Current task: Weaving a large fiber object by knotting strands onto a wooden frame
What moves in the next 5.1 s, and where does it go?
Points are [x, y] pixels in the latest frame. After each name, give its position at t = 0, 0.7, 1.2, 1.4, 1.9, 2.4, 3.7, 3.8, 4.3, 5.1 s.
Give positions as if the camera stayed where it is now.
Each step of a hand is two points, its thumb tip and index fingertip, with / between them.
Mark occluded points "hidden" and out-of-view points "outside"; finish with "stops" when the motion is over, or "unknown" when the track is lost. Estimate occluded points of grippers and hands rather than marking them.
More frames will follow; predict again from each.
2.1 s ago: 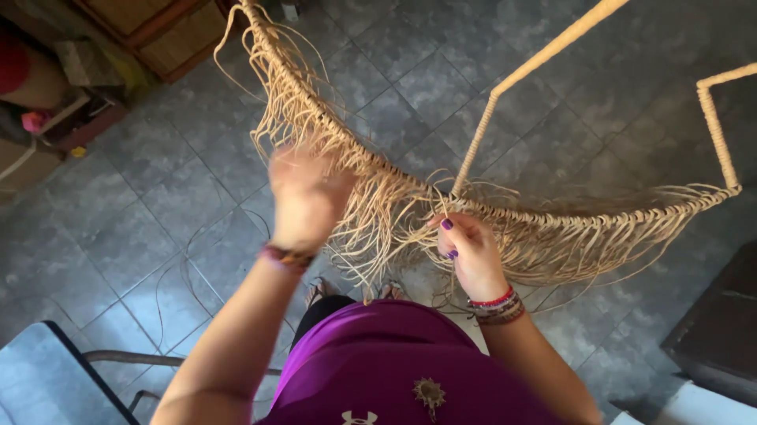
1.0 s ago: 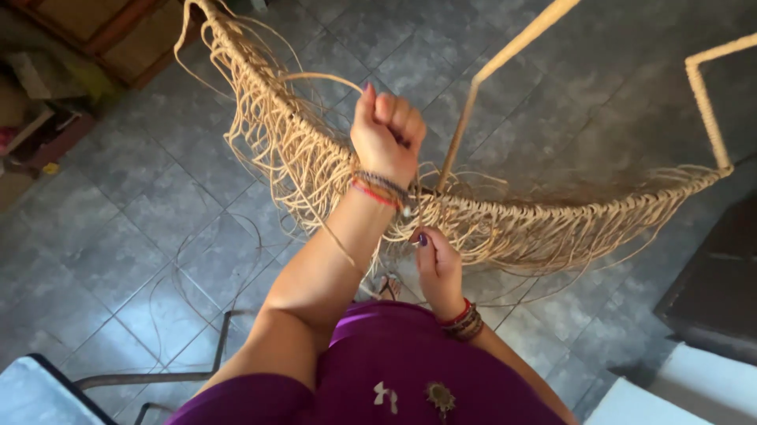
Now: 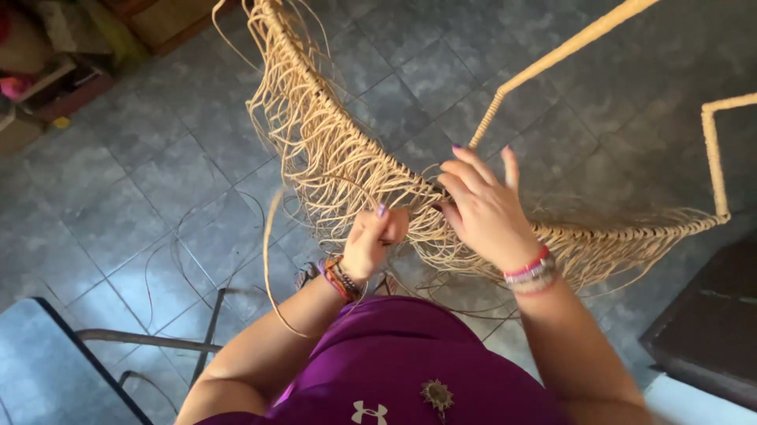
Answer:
tan fiber strand: [274, 207] [362, 277] hidden hidden hidden hidden hidden hidden hidden hidden
tan fiber strand: hidden hidden outside outside outside outside outside outside [337, 374] [394, 330]
left hand: [383, 208]/[383, 242] [343, 259]/[373, 250] outside outside outside outside [294, 414]/[306, 421] [360, 403]/[366, 414] [363, 375]/[379, 385] [396, 332]/[397, 349]
right hand: [441, 203]/[440, 185] [433, 230]/[440, 193] outside/[174, 420] outside outside outside outside/[262, 399] [286, 400]/[271, 386] [414, 368]/[392, 373] [428, 286]/[394, 265]

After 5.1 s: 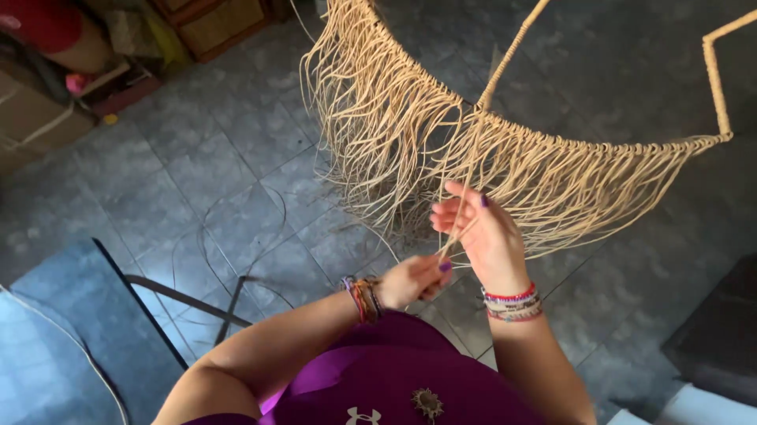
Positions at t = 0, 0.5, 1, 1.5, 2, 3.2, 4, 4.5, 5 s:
tan fiber strand: [450, 242] [411, 218] [410, 210] [408, 232] [427, 195] [393, 230] [413, 193] [443, 152] [446, 79]
left hand: [443, 264]/[444, 280] [416, 170]/[442, 180] [424, 196]/[440, 214] [381, 206]/[365, 203] [341, 187]/[347, 172] [386, 242]/[401, 199] [359, 163]/[374, 161] [423, 176]/[430, 153] [457, 161]/[464, 120]
right hand: [482, 199]/[448, 188] [422, 241]/[409, 259] [418, 240]/[405, 246] [452, 263]/[449, 258] [506, 268]/[492, 266] [418, 243]/[416, 243] [467, 236]/[467, 241] [482, 168]/[470, 162] [473, 95]/[468, 93]

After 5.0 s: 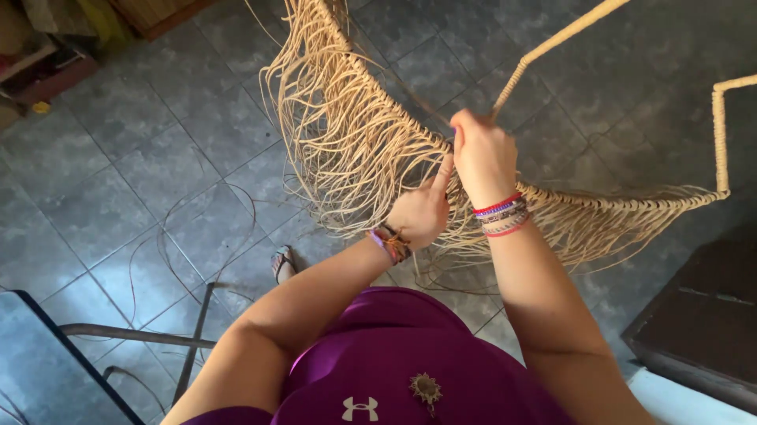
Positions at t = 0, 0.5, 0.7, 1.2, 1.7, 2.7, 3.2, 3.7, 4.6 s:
tan fiber strand: [432, 116] [448, 152] [450, 199] [469, 174] [522, 167] [452, 160] [490, 200] [445, 187] [422, 45]
left hand: [441, 201]/[450, 156] [441, 182]/[432, 176] [436, 200]/[432, 205] [465, 153]/[461, 148] [440, 177]/[454, 171] [379, 106]/[377, 103] [404, 135]/[412, 134] [444, 190]/[458, 165] [441, 57]/[436, 88]
right hand: [461, 128]/[455, 126] [462, 151]/[460, 131] [468, 190]/[475, 168] [465, 183]/[471, 182] [459, 190]/[452, 193] [455, 184]/[444, 185] [457, 185]/[442, 185] [456, 178]/[438, 177] [448, 195]/[432, 196]

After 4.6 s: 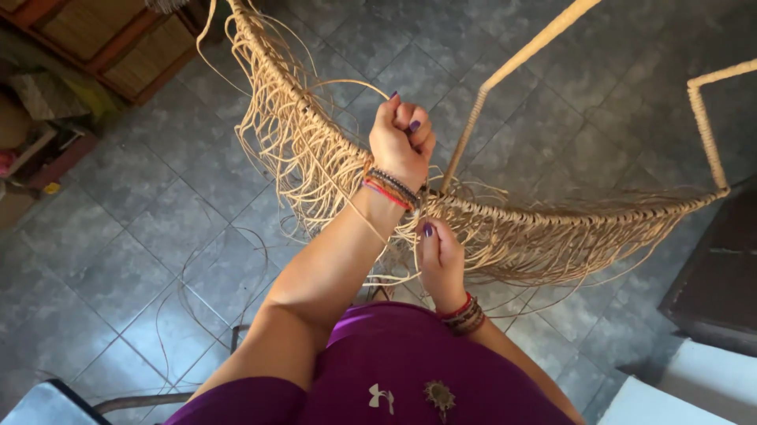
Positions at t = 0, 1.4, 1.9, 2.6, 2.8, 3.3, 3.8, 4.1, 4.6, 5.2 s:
tan fiber strand: [373, 89] [400, 254] [295, 373] hidden hidden hidden hidden hidden hidden hidden
left hand: [394, 95]/[395, 127] [371, 250]/[398, 245] [264, 379]/[283, 371] outside outside outside outside outside outside outside
right hand: [429, 228]/[413, 231] [435, 213]/[435, 192] [293, 402]/[260, 375] outside outside outside outside outside [306, 390]/[313, 404] [386, 413]/[385, 415]

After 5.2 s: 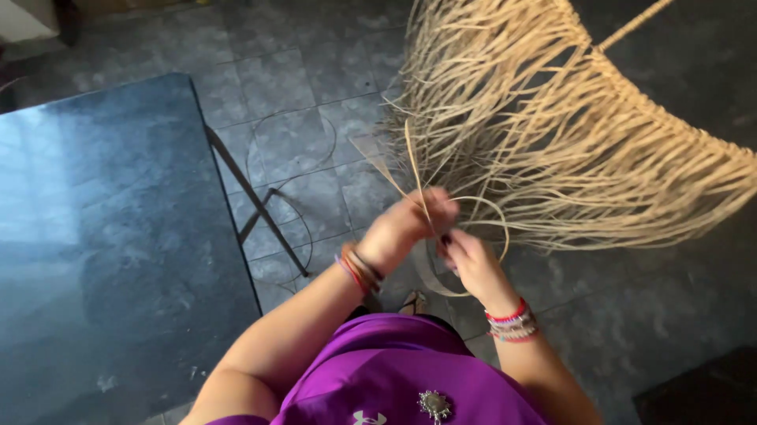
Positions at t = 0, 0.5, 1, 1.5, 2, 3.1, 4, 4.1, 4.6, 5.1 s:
tan fiber strand: [428, 218] [515, 235] [522, 234] [547, 183] [512, 148] [510, 123] [535, 117] [534, 121] [521, 126] [510, 122]
left hand: [427, 225]/[443, 199] [528, 286]/[532, 299] [509, 190]/[525, 184] [529, 219]/[539, 183] [496, 175]/[493, 188] [532, 80]/[551, 93] [459, 76]/[473, 75] [458, 75]/[460, 71] [448, 88]/[455, 91] [453, 93]/[454, 94]
right hand: [447, 243]/[442, 246] [577, 241]/[565, 252] [560, 246]/[545, 256] [561, 185]/[542, 194] [552, 121]/[531, 116] [501, 137]/[487, 155] [597, 180]/[582, 176] [598, 189]/[584, 186] [589, 167]/[582, 163] [562, 143]/[554, 141]

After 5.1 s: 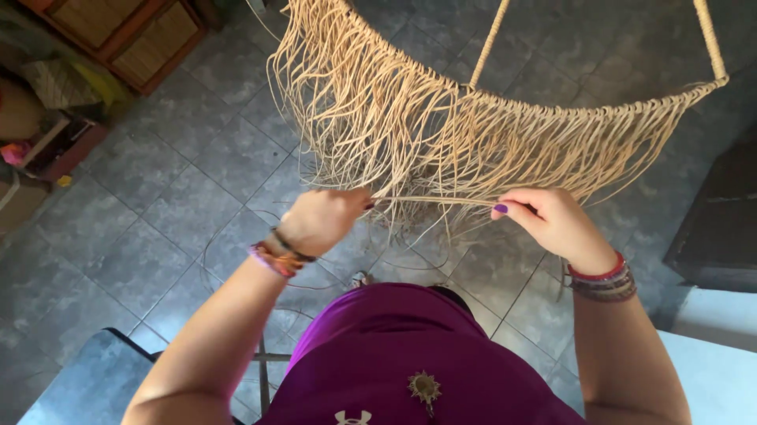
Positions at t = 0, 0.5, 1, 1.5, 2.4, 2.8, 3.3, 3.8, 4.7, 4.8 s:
tan fiber strand: [435, 201] [432, 195] [439, 151] [450, 113] [449, 93] [453, 93] [466, 115] [477, 112] [475, 100] [432, 114]
left hand: [367, 207]/[368, 202] [404, 182]/[417, 169] [382, 138]/[391, 125] [466, 156]/[474, 126] [449, 122]/[446, 111] [439, 127]/[453, 105] [458, 137]/[451, 148] [467, 94]/[469, 94] [408, 110]/[396, 115] [364, 89]/[352, 99]
right hand: [497, 210]/[489, 209] [497, 177]/[483, 174] [496, 169]/[487, 171] [489, 101]/[478, 101] [467, 85]/[458, 86] [467, 85]/[464, 89] [482, 106]/[485, 69] [471, 134]/[470, 133] [479, 120]/[472, 124] [477, 121]/[469, 123]

